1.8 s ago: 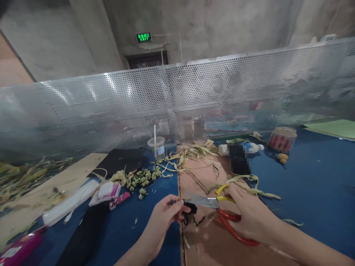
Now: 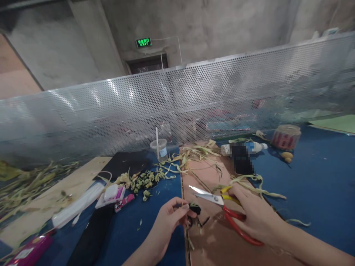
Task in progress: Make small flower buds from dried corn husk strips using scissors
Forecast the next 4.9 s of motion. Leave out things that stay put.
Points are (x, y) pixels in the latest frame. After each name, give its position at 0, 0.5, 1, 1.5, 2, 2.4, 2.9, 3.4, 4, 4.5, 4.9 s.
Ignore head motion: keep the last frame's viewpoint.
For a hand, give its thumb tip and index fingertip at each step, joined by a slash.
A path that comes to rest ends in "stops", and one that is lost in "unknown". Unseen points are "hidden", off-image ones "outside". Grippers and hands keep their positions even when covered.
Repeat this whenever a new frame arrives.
red and yellow scissors: (225, 202) (223, 206) (223, 208) (223, 210) (222, 210) (223, 208) (226, 199) (226, 207) stops
small knotted corn husk bud: (187, 206) (185, 203) (184, 202) (186, 203) (186, 203) (184, 202) (174, 200) (183, 205) (186, 208) stops
left hand: (189, 205)/(189, 208) (186, 203)/(187, 206) (184, 202)/(185, 205) (186, 203)/(187, 205) (187, 204)/(187, 205) (183, 202)/(185, 204) (182, 200)/(177, 199) (182, 200)/(181, 206) (186, 203)/(184, 213) (182, 201)/(179, 213) (184, 202)/(179, 214)
right hand: (232, 210)/(229, 201) (228, 216)/(227, 204) (229, 217)/(227, 204) (232, 218)/(228, 207) (231, 218)/(228, 207) (229, 217)/(228, 205) (229, 207)/(231, 197) (233, 213)/(229, 198) (231, 213)/(227, 200) stops

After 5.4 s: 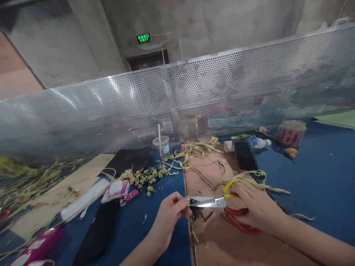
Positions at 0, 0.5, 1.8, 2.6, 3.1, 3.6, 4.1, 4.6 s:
red and yellow scissors: (227, 202) (227, 203) (227, 204) (231, 186) (232, 191) stops
small knotted corn husk bud: (189, 201) (189, 200) (189, 202) (181, 193) (187, 199) (200, 215) (201, 210) (201, 214)
left hand: (189, 197)/(185, 208) (187, 198)/(185, 205) (190, 199)/(187, 207) (186, 195)/(186, 193) (190, 203)/(189, 200) (201, 220)/(202, 207) (194, 205)/(197, 213) (198, 217)/(199, 223)
right hand: (234, 209)/(230, 197) (234, 207)/(231, 197) (237, 209)/(232, 199) (236, 192)/(237, 185) (240, 195)/(236, 188) (207, 221)/(206, 225) (209, 215)/(209, 215) (211, 217)/(209, 218)

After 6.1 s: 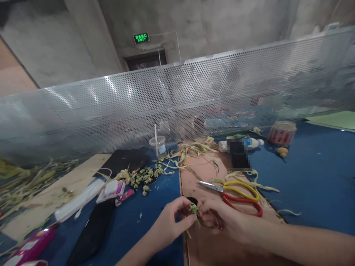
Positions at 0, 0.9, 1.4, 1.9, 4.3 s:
small knotted corn husk bud: (194, 209) (193, 206) (193, 209) (193, 209) (190, 202)
left hand: (195, 216)/(195, 214) (194, 215)/(195, 211) (192, 209)/(195, 210) (192, 208)/(192, 209) (192, 206)/(192, 205)
right hand: (203, 212)/(205, 215) (200, 210)/(198, 213) (199, 209)/(197, 211) (200, 209)/(199, 211) (248, 190)/(233, 184)

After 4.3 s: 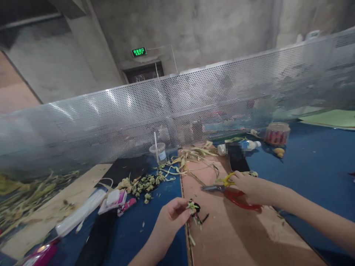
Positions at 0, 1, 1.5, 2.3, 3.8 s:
red and yellow scissors: (227, 189) (216, 207) (217, 212) (216, 211) hidden
small knotted corn husk bud: (192, 207) (178, 193) (181, 196) (184, 199) (185, 199)
left hand: (194, 210)/(194, 209) (179, 197)/(177, 195) (182, 200)/(181, 196) (184, 203)/(183, 199) (185, 202)/(184, 199)
right hand: (249, 192)/(234, 187) (218, 212)/(224, 214) (217, 220)/(224, 223) (217, 221)/(223, 223) unknown

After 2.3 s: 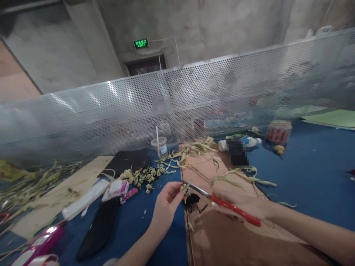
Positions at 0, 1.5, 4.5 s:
red and yellow scissors: (216, 199) hidden (219, 185)
small knotted corn husk bud: (184, 188) (185, 188) (140, 175)
left hand: (185, 192)/(184, 188) (186, 191)/(184, 188) (142, 177)/(141, 173)

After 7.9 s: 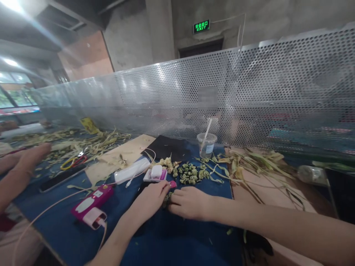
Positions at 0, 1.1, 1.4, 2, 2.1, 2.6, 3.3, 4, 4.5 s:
handful of green husk buds: (189, 172) (188, 172) (187, 171) (184, 178) (184, 179) (178, 231) (175, 231) stops
pale green husk bud: hidden hidden hidden hidden hidden hidden hidden (193, 171) (193, 153)
left hand: (169, 186)/(170, 193) (175, 204)/(175, 191) (170, 201)/(172, 192) (173, 202)/(173, 193) (173, 203)/(173, 193) (171, 203)/(174, 191) (173, 199)/(175, 192) (174, 202)/(175, 192) (173, 197)/(174, 189)
right hand: (177, 209)/(173, 208) (196, 179)/(194, 175) (190, 177)/(182, 170) (188, 187)/(182, 180) (188, 186)/(182, 180) (186, 245)/(174, 232) (196, 183)/(188, 171) (197, 181)/(193, 176) (193, 157)/(197, 156)

